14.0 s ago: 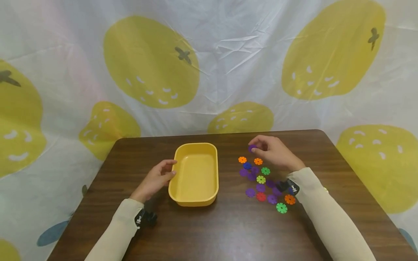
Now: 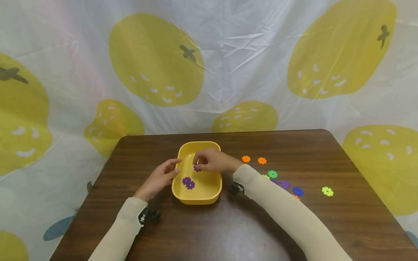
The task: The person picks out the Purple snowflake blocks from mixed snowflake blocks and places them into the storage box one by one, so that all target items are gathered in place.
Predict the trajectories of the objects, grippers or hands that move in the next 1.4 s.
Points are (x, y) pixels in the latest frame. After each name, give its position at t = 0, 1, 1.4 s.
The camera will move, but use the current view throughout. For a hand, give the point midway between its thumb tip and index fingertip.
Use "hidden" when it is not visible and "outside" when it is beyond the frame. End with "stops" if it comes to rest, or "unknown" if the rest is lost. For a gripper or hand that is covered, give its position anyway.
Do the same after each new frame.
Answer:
purple snowflake block: (197, 167) (193, 184) (193, 184)
right hand: (199, 165) (202, 165) (208, 164)

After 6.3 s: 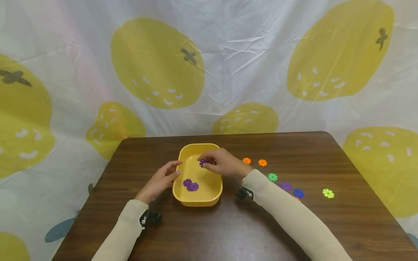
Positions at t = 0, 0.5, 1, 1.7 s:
purple snowflake block: (203, 163) (200, 172) (199, 184) (199, 184)
right hand: (203, 162) (202, 171) (203, 170) (209, 164)

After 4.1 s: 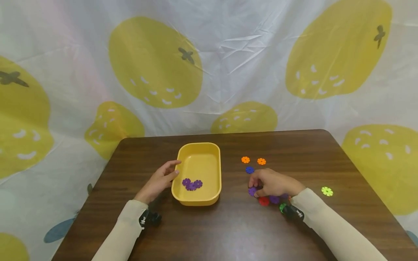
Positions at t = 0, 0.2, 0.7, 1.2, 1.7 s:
purple snowflake block: (253, 191) (252, 191) (250, 183) (244, 175) (236, 168)
right hand: (253, 189) (253, 188) (247, 181) (242, 172) (234, 166)

